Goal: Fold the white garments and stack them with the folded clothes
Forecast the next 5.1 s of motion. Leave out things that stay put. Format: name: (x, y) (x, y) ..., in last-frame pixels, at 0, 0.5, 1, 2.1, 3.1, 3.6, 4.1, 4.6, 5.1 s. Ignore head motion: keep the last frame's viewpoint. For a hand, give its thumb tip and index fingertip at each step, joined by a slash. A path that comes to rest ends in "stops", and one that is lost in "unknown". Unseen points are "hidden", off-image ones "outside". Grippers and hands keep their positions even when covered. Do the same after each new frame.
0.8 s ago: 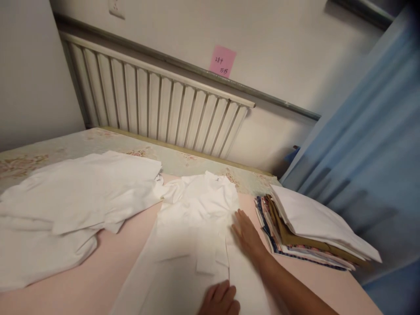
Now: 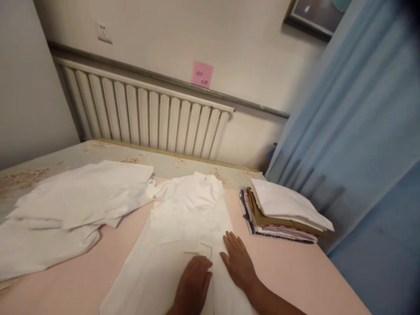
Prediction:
white long-sleeved shirt: (187, 241) (187, 241) (186, 235) (195, 236) (190, 245) (189, 249) (192, 251) stops
left hand: (206, 272)/(212, 266) (177, 245)/(177, 236) (178, 234)/(174, 233) (189, 167)/(188, 166) outside outside outside/(224, 300) (213, 282)/(213, 260) (214, 284)/(214, 261)

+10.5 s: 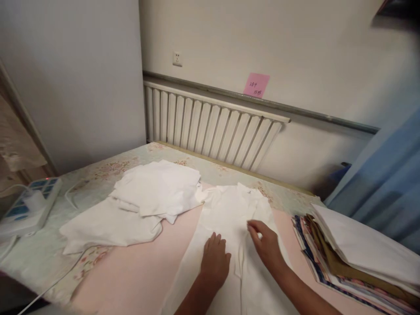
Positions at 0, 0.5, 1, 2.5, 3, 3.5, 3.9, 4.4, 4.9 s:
white long-sleeved shirt: (233, 247) (234, 216) (229, 239) hidden (239, 258) (239, 260) (240, 269) (249, 264) (253, 260)
right hand: (251, 228)/(248, 226) (165, 202)/(161, 188) (200, 163)/(201, 162) unknown

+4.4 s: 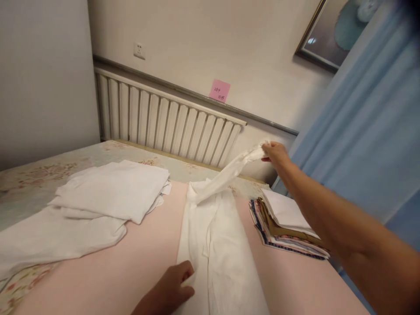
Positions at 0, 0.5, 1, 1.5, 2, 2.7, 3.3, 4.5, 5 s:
white long-sleeved shirt: (213, 245) (218, 242) (223, 244) (220, 249) (216, 251) (217, 250) (217, 232) (215, 236) (215, 237)
left hand: (186, 291)/(187, 284) (216, 313)/(223, 296) (213, 262)/(215, 261) (205, 252)/(206, 256) (204, 251)/(205, 254) stops
right hand: (261, 146)/(260, 148) (272, 164)/(270, 167) (271, 168)/(270, 172) (241, 260)/(244, 264) (212, 226)/(214, 234) (217, 234)/(215, 231) (213, 193)/(210, 195) (202, 183)/(204, 182) (204, 183)/(204, 182)

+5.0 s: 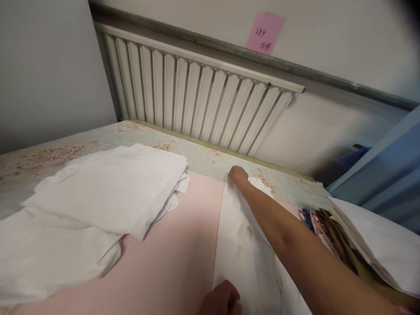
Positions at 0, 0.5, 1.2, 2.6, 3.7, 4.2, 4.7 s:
white long-sleeved shirt: (246, 254) (246, 255) (260, 267) (265, 300) (271, 303) (271, 304) outside
right hand: (232, 177)/(231, 175) (227, 175)/(228, 176) (268, 192)/(264, 190) outside unknown

